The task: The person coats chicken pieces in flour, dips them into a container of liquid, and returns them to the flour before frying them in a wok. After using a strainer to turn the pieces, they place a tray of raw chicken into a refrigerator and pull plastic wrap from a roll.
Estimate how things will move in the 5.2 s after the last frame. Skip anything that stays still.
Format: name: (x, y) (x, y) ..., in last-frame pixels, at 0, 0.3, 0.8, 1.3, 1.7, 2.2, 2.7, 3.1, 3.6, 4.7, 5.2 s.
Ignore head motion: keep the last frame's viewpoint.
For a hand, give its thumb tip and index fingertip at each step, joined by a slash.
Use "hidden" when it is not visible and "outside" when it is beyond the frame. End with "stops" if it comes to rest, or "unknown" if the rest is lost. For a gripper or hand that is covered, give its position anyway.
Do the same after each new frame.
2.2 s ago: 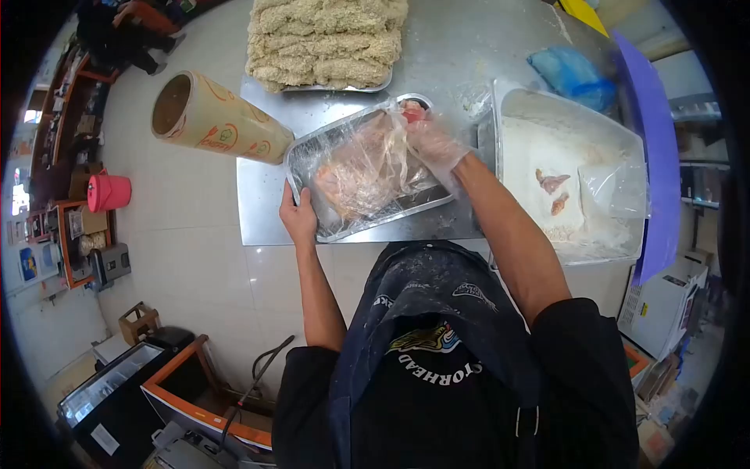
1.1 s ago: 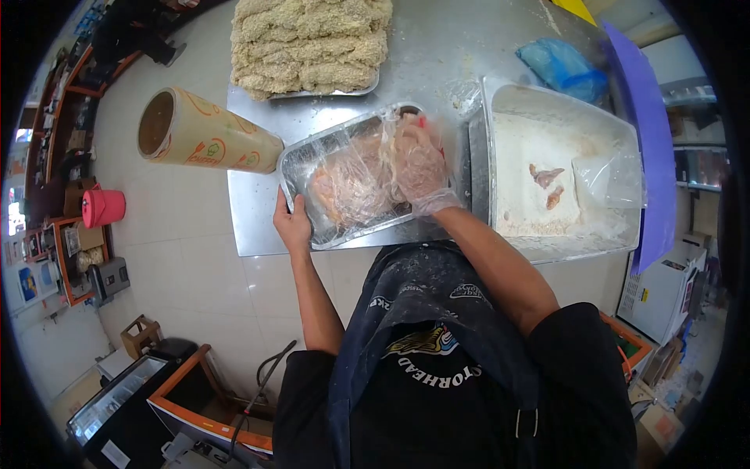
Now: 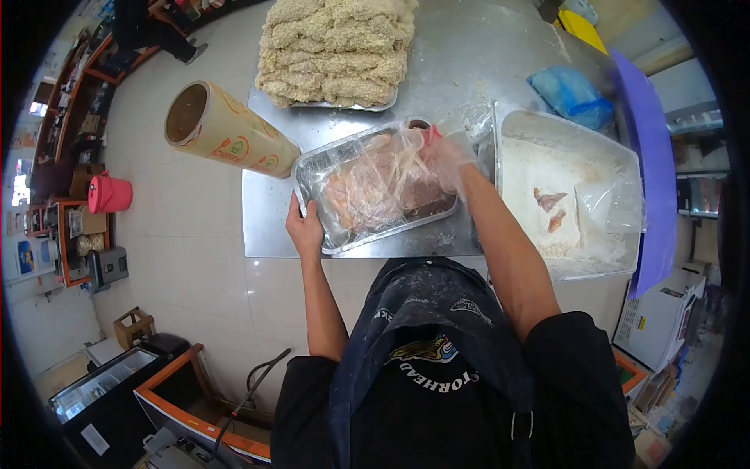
clear plastic bag: (609, 208) (609, 208) (609, 208) (609, 208) (609, 208) (609, 208) (609, 208) (609, 208) (607, 211) (610, 58) hidden
small raw chicken piece: hidden hidden hidden hidden (566, 137) (581, 198) (530, 222) stops
left hand: (312, 203)/(299, 188) (311, 203)/(299, 189) (312, 200)/(297, 184) (313, 201)/(302, 187) (314, 200)/(300, 189) (316, 199)/(306, 186) (313, 199)/(301, 187) (315, 200)/(304, 188) (331, 137)/(293, 124) (653, 75)/(656, 69) (630, 248)/(634, 243)
right hand: (418, 156)/(415, 158) (406, 161)/(400, 158) (400, 165)/(392, 156) (420, 157)/(421, 143) (593, 153)/(582, 124) (591, 201)/(589, 192) (449, 183)/(446, 179) (518, 172)/(507, 170) (639, 219)/(647, 218) (609, 231)/(609, 230) (633, 254)/(624, 255)

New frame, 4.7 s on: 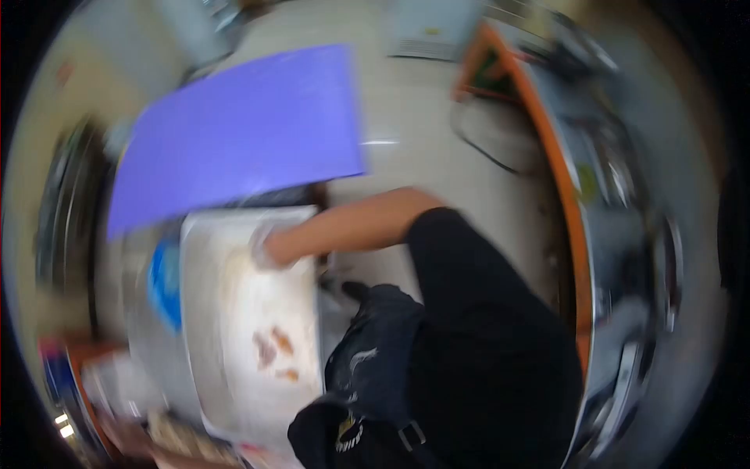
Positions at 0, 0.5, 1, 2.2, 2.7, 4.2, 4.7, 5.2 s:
left hand: (107, 389)/(98, 379) (259, 330)/(252, 319) unknown
right hand: (276, 259)/(276, 256) (272, 288)/(282, 284) unknown

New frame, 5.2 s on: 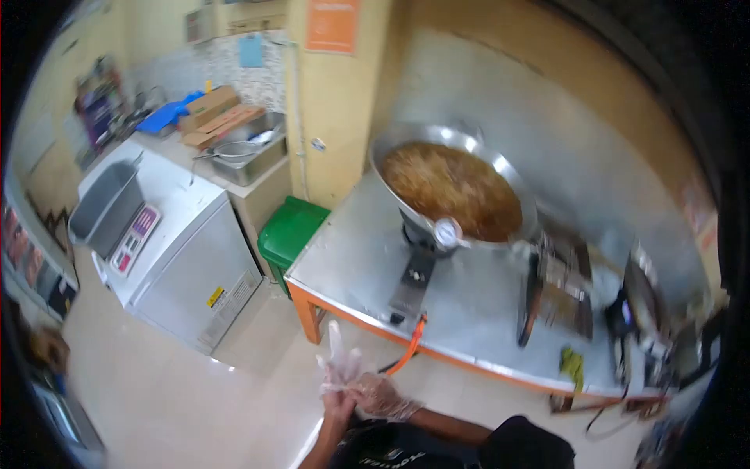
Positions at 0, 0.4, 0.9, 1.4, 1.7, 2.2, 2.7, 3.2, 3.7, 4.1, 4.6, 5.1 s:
left hand: (325, 368)/(343, 358) (439, 379)/(466, 376) (548, 396)/(554, 394) (592, 385)/(598, 395) (619, 412)/(618, 425) outside unknown
right hand: (351, 393)/(350, 389) (448, 422)/(446, 414) (529, 445)/(536, 437) (571, 420)/(573, 417) (588, 427)/(590, 426) outside unknown

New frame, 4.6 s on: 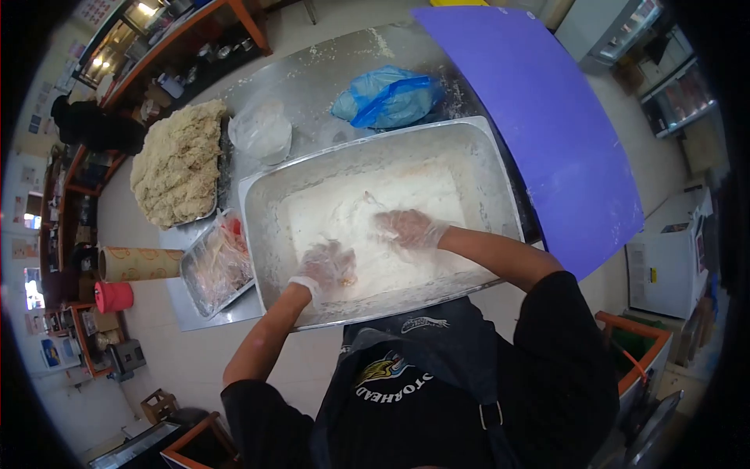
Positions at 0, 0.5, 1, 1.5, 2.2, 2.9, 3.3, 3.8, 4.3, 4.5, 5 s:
left hand: (342, 270)/(347, 252) (369, 287)/(365, 266) (401, 281)/(399, 247) (400, 266)/(405, 240) (387, 249)/(386, 233) (385, 257)/(375, 227) (380, 246)/(370, 220) (352, 232)/(339, 208) (367, 240)/(364, 225) (367, 257)/(367, 239) (363, 253)/(360, 243)
right hand: (386, 239)/(382, 218) (426, 275)/(410, 243) (429, 276)/(415, 250) (412, 263)/(396, 244) (403, 255)/(394, 230) (402, 249)/(401, 237) (398, 242)/(391, 198) (396, 222)/(390, 195) (388, 228)/(383, 216) (417, 245)/(412, 231) (376, 223)/(374, 215)

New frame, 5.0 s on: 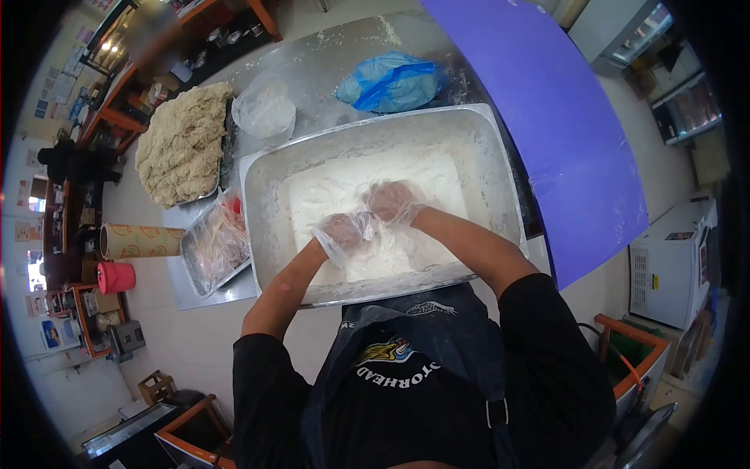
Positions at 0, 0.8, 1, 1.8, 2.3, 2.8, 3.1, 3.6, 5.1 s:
purple plastic sheet: (562, 129) (562, 129) (562, 129) (532, 134) (539, 140) (553, 135) (558, 137) (550, 129) (257, 141)
left hand: (361, 235)/(358, 225) (341, 210)/(336, 207) (338, 220)/(331, 216) (418, 199)/(405, 196) (406, 200)/(390, 208) (366, 215)/(362, 212) (391, 182)/(386, 167) (482, 51)/(479, 63) (196, 219)/(197, 216)
right hand: (375, 205)/(374, 198) (409, 184)/(399, 171) (443, 210)/(434, 199) (642, 216)/(639, 231) (653, 207)/(657, 222) (640, 159)/(643, 156) (649, 197)/(648, 209) (626, 274)/(620, 288) (346, 132)/(341, 132)

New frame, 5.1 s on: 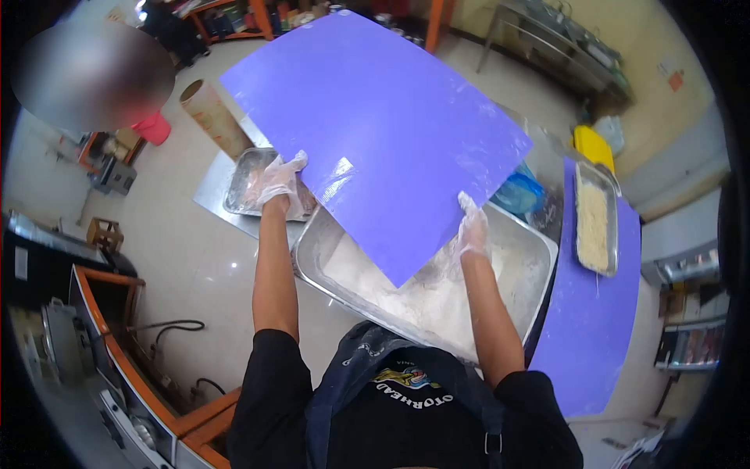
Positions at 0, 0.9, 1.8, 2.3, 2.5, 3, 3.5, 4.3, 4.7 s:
purple plastic sheet: (375, 135) (400, 132) (398, 136) (400, 134) (403, 134) (407, 133) (408, 132) (389, 124) (385, 100)
purple plastic sheet: (592, 311) (592, 311) (592, 311) (592, 311) (592, 311) (592, 311) (602, 312) (614, 309) (583, 135)
metal tray of breadcrumbs: (595, 218) (595, 218) (548, 120) (522, 129) (527, 134) (544, 155) stops
left hand: (302, 152)/(300, 150) (296, 150)/(298, 150) (315, 160)/(304, 153) (316, 156)/(309, 151) (319, 157)/(310, 152) (321, 156)/(318, 155) (320, 150)/(326, 152) (310, 135)/(322, 137) (348, 116)/(353, 120)
right hand: (462, 192)/(456, 189) (606, 289)/(595, 289) (542, 145)/(545, 151) (531, 157)/(533, 159) (531, 164)/(534, 165) (542, 181)/(545, 185) (569, 292)/(580, 286) (622, 296)/(621, 294) (584, 244)/(585, 232)

